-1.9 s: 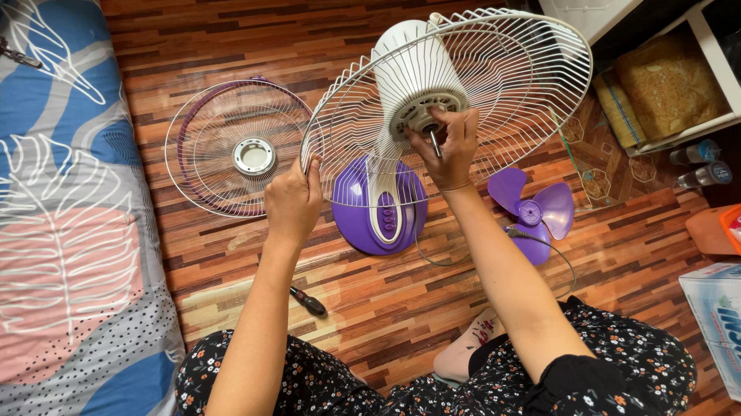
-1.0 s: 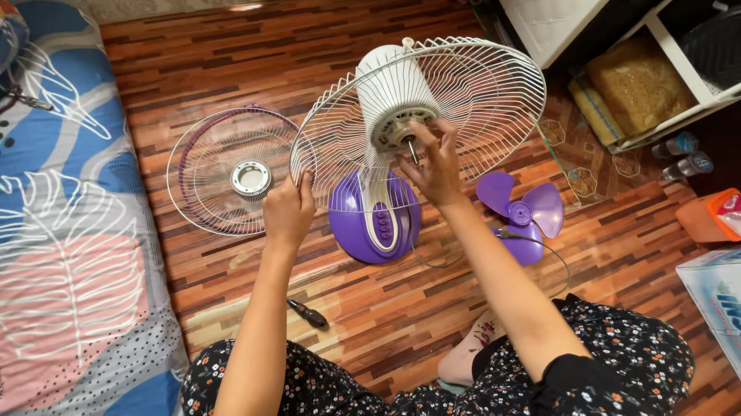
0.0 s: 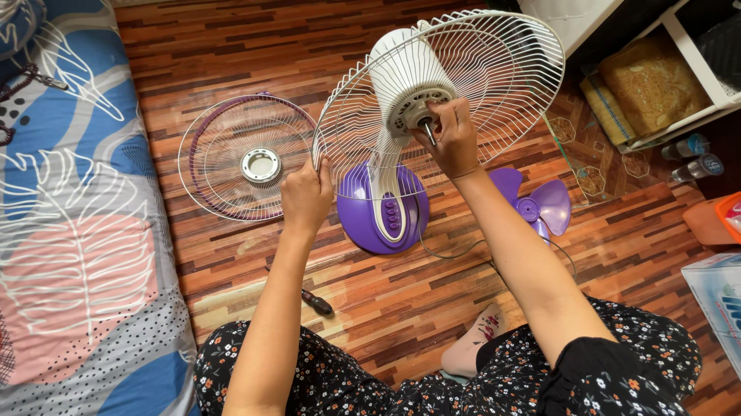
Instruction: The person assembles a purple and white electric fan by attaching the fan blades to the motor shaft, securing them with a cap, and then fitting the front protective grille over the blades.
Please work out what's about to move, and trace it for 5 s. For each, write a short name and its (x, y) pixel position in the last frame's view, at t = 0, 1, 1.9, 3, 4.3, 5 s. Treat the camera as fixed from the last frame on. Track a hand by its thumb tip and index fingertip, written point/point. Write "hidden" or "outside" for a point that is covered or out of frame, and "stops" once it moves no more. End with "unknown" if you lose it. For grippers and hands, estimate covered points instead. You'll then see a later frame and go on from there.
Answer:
left hand: (325, 159)/(325, 170) (329, 161)/(330, 168) (328, 161)/(330, 169) (331, 131)/(336, 114) (328, 135)/(332, 116) (326, 135)/(330, 117)
right hand: (411, 130)/(433, 107) (407, 115)/(432, 107) (408, 112)/(434, 108) (406, 128)/(422, 111) (428, 120)/(435, 111) (422, 106)/(438, 110)

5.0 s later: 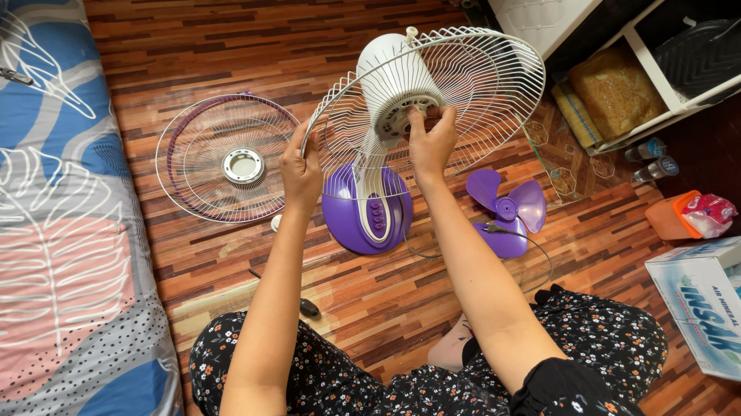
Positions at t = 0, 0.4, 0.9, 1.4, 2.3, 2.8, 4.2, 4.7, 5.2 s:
purple three-blade propeller: (506, 208) (506, 208) (506, 208) (506, 208) (506, 208) (506, 208) (506, 208) (506, 208) (503, 187)
left hand: (317, 137)/(321, 119) (316, 134)/(322, 120) (326, 157)/(322, 156) (319, 153)/(315, 160) (322, 141)/(313, 128) (317, 142)/(315, 143) (357, 219)/(356, 221) (400, 233)/(399, 235) (412, 233)/(410, 234)
right hand: (412, 108)/(428, 112) (411, 106)/(426, 112) (518, 126)/(555, 114) (528, 116)/(525, 119) (404, 122)/(424, 104) (398, 119)/(425, 110) (504, 214)/(509, 210) (510, 239)/(525, 244) (493, 218)/(495, 219)

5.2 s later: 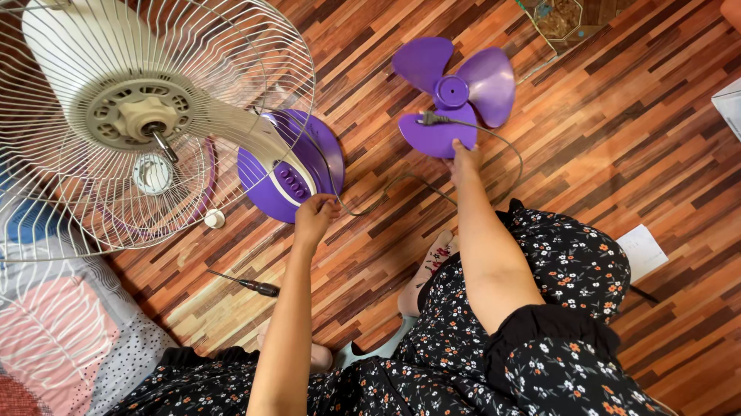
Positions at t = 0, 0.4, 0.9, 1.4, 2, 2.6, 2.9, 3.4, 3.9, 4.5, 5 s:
purple and white fan with rear grille: (179, 120) (179, 120) (179, 120) (179, 120) (179, 120) (179, 120) (179, 120) (179, 132) (182, 123) (185, 134) (210, 129)
purple three-blade propeller: (452, 92) (437, 67) (397, 74) (361, 117) (265, 178) (244, 172) (269, 157) (263, 158) (259, 153) (287, 144) (313, 142)
left hand: (330, 199)/(335, 197) (358, 179)/(361, 175) (394, 155)/(386, 137) (313, 201)/(312, 178) (219, 269)/(216, 233) (222, 253)/(207, 223) (67, 236)/outside (72, 181)/(21, 152) (105, 191)/(42, 162) (129, 225)/(29, 196) (178, 228)/(93, 193)
right hand: (454, 136)/(461, 133) (441, 121)/(436, 120) (412, 142)/(406, 135) (408, 113)/(408, 76) (273, 199)/(294, 133) (256, 186)/(259, 155) (256, 177)/(272, 135) (258, 194)/(261, 151) (253, 191)/(256, 147) (276, 178)/(282, 138) (300, 182)/(318, 136)

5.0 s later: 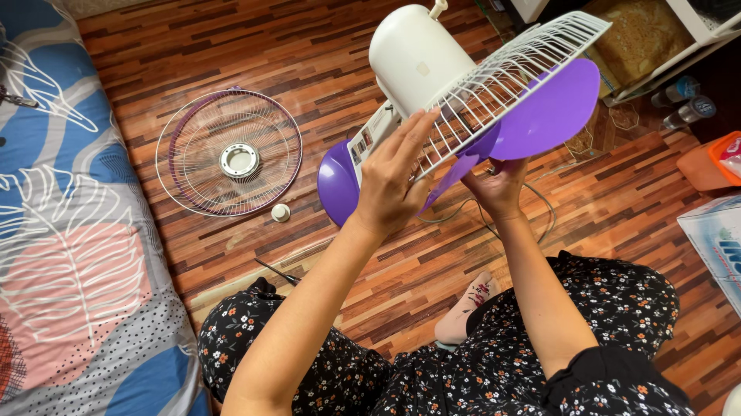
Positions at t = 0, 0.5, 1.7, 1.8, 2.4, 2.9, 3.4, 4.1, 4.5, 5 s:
purple and white fan with rear grille: (431, 104) (436, 107) (461, 151) (461, 157) (458, 158) (462, 157) (470, 160) (454, 155) (464, 153) (445, 120)
purple three-blade propeller: (484, 139) (497, 134) (507, 188) (508, 196) (504, 197) (505, 198) (504, 206) (498, 201) (499, 201) (478, 180)
left hand: (439, 160)/(437, 108) (431, 179)/(453, 127) (441, 248)/(468, 214) (444, 256)/(466, 225) (440, 261)/(454, 223) (429, 232)/(447, 209) (443, 235)/(454, 213) (430, 233)/(449, 210) (425, 217)/(439, 195) (386, 164)/(417, 138)
right hand: (456, 168)/(502, 133) (468, 166)/(518, 128) (490, 206)/(509, 181) (490, 218)/(505, 191) (493, 220)/(495, 194) (486, 227)/(480, 200) (516, 206)/(492, 193) (523, 186)/(498, 177) (507, 194)/(488, 185) (449, 195)/(511, 172)

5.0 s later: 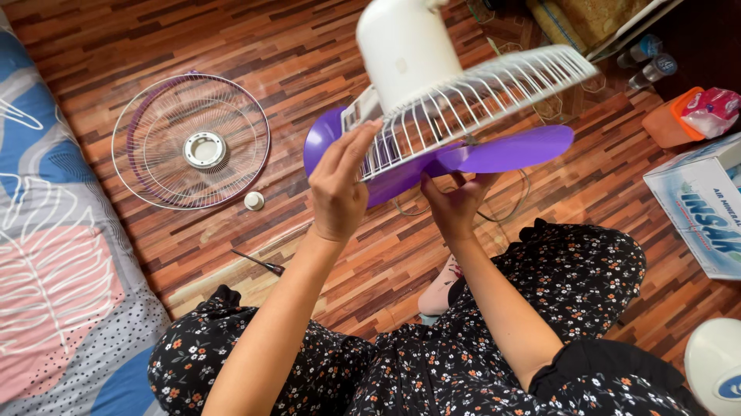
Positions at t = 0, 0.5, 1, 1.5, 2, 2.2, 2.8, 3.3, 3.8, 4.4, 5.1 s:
purple and white fan with rear grille: (411, 98) (359, 97) (374, 114) (386, 117) (402, 130) (419, 136) (418, 136) (386, 84) (367, 67) (353, 50) (373, 61)
purple three-blade propeller: (449, 159) (444, 150) (434, 144) (452, 150) (462, 149) (471, 160) (469, 156) (420, 97) (387, 85) (377, 61) (375, 79)
left hand: (349, 152)/(378, 123) (309, 185)/(313, 138) (340, 196)/(349, 160) (379, 212)/(384, 170) (420, 244)/(428, 194) (425, 260)/(448, 211) (422, 253)/(446, 202) (352, 161)/(359, 107) (271, 81)/(277, 25) (251, 62)/(254, 10) (259, 51)/(258, 2)
right hand: (421, 176)/(481, 148) (454, 165)/(445, 141) (465, 134)/(420, 131) (478, 152)/(462, 150) (455, 181)/(457, 156) (460, 173)/(459, 147) (464, 174)/(465, 150) (404, 134)/(441, 80) (381, 110)/(411, 71) (367, 85)/(398, 44) (363, 99)/(392, 62)

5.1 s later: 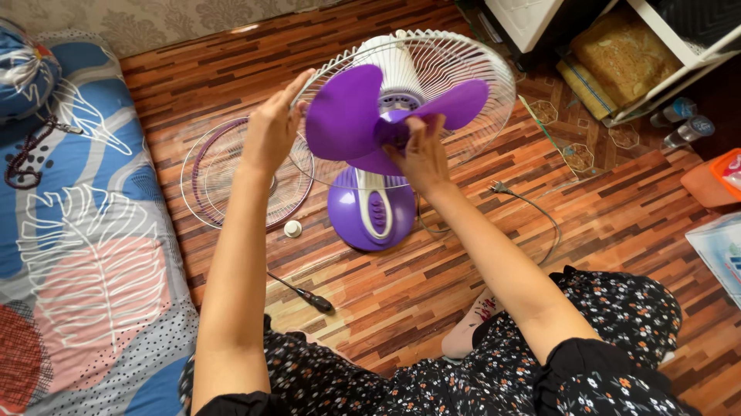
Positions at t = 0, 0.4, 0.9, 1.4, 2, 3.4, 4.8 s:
purple and white fan with rear grille: (394, 113) (374, 113) (381, 114) (386, 110) (377, 108) (378, 119) (378, 119)
purple three-blade propeller: (396, 127) (372, 131) (382, 129) (384, 124) (382, 124) (388, 127) (403, 126)
left hand: (303, 104)/(306, 68) (301, 93)/(303, 53) (369, 56)/(345, 57) (355, 60)/(346, 62) (354, 61)/(341, 65) (302, 185)/(268, 149) (301, 246)/(284, 234)
right hand: (385, 143)/(410, 114) (372, 150)/(380, 119) (375, 147)/(374, 116) (377, 136)/(397, 107) (381, 133)/(412, 112) (380, 163)/(408, 122) (314, 236)/(296, 224)

